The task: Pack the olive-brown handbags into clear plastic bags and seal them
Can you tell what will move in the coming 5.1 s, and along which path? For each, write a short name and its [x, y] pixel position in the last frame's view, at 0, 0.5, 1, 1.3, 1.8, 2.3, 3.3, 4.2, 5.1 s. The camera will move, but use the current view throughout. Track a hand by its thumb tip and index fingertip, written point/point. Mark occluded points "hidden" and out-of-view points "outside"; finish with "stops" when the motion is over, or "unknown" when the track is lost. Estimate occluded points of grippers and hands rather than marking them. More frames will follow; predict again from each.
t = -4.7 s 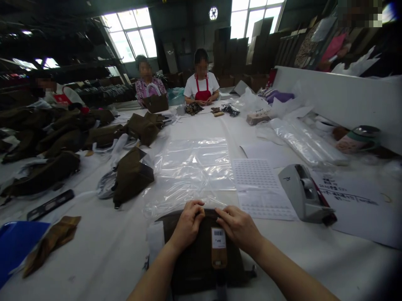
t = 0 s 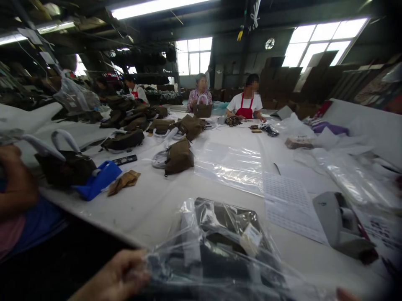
olive-brown handbag with tag: [227, 228] [233, 212] [228, 194] [230, 199] [226, 201] [230, 170] [225, 187] stops
clear plastic bag: [230, 214] [239, 194] [240, 178] [235, 183] [228, 189] [231, 178] [224, 201] stops
partial sheet of small labels: [294, 219] [294, 219] [294, 219] [294, 219] [294, 219] [294, 219] [294, 219] [296, 220] [306, 217]

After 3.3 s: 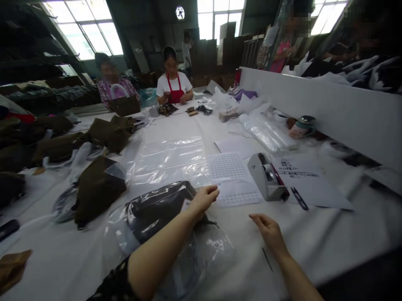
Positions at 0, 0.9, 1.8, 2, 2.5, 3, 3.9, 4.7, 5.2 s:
strip of white backing paper: hidden hidden hidden hidden hidden hidden hidden [230, 184] [216, 181]
left hand: [218, 191]/[218, 188] [250, 199]/[246, 185] [241, 186]/[239, 177] [253, 193]/[246, 180] [256, 190]/[257, 186] [262, 188]/[262, 189] [255, 190]/[254, 193] [236, 175]/[235, 179] [213, 164]/[213, 166]
right hand: [253, 216]/[250, 216] [259, 202]/[264, 195] [261, 202]/[265, 196] [263, 202]/[266, 197] [264, 197]/[261, 195] [260, 193]/[262, 193] [258, 190]/[255, 195] [255, 194]/[253, 199] [256, 196]/[256, 202]

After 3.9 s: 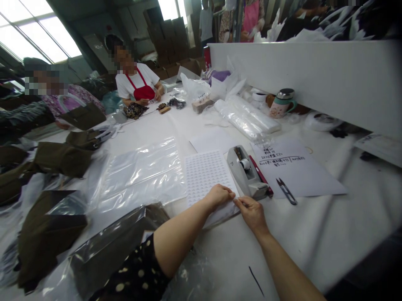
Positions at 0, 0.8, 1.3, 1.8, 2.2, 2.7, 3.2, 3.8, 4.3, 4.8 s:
partial sheet of small labels: [220, 209] [217, 206] [216, 204] [218, 205] [218, 206] [219, 211] [212, 205] [218, 203] stops
strip of white backing paper: hidden [206, 194] [190, 193] [179, 191] [180, 192] [182, 192] [196, 186] [191, 191] [188, 190] [193, 185]
left hand: [234, 196]/[234, 199] [211, 182]/[211, 186] [183, 173]/[184, 175] [167, 171]/[167, 175] [173, 175]/[173, 184] [189, 197]/[192, 195] [191, 194]/[195, 189] [193, 193]/[193, 202] [186, 190]/[184, 203] [186, 190]/[187, 200]
right hand: [235, 199]/[233, 204] [233, 202]/[234, 206] [235, 204]/[238, 209] [235, 203]/[238, 201] [236, 203]/[238, 200] [238, 212]/[237, 212] [213, 195]/[211, 177] [191, 187]/[188, 185] [185, 184]/[185, 187] [191, 171]/[193, 175]

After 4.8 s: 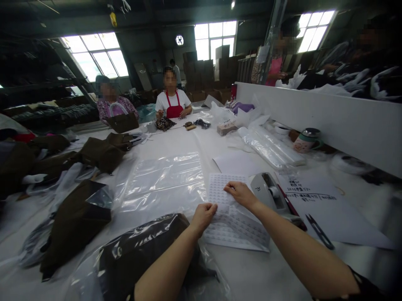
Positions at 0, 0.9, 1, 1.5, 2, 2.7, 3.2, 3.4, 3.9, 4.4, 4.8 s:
partial sheet of small labels: [242, 225] [239, 233] [239, 233] [239, 233] [239, 233] [239, 237] [236, 238] [231, 238] [235, 236] [244, 260] [232, 238]
strip of white backing paper: [225, 201] [231, 187] [229, 192] outside hidden hidden hidden hidden hidden hidden hidden
left hand: [218, 204]/[216, 214] [216, 202]/[207, 189] [229, 211]/[216, 183] outside unknown
right hand: [224, 187]/[225, 191] [246, 162]/[243, 168] [240, 163]/[236, 169] [241, 218]/[245, 216] [257, 229]/[260, 227] [267, 261]/[267, 261] [249, 238]/[247, 231] [237, 233]/[238, 214] [245, 240]/[242, 232] [259, 266]/[252, 271] [240, 235]/[235, 225]

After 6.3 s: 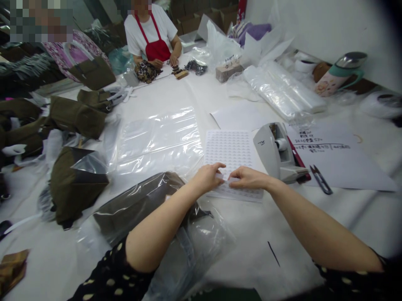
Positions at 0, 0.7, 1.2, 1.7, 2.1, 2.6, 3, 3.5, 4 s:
left hand: [222, 181]/[225, 167] [231, 187]/[229, 188] [229, 184]/[231, 184] [231, 184]/[233, 182] [230, 183]/[235, 185] [230, 183]/[234, 187] [233, 184]/[235, 188] [230, 185]/[231, 188] [226, 183]/[225, 188]

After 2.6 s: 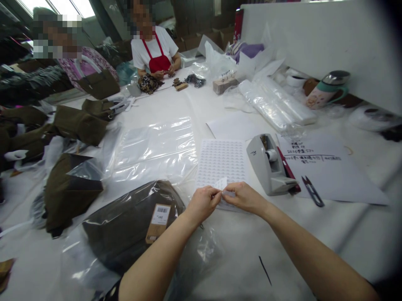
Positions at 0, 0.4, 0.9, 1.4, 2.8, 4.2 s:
partial sheet of small labels: [227, 197] [227, 197] [226, 198] [226, 197] [215, 202] [215, 202]
small label sticker: hidden hidden [221, 196] [216, 195] outside [81, 235]
left hand: [221, 193]/[225, 197] [223, 195]/[225, 199] [220, 195]/[222, 198] [216, 194]/[216, 198] outside [73, 258]/[81, 246]
right hand: [225, 195]/[222, 198] [225, 196]/[222, 198] [225, 198]/[221, 200] [225, 196]/[220, 196] outside [84, 232]/[91, 237]

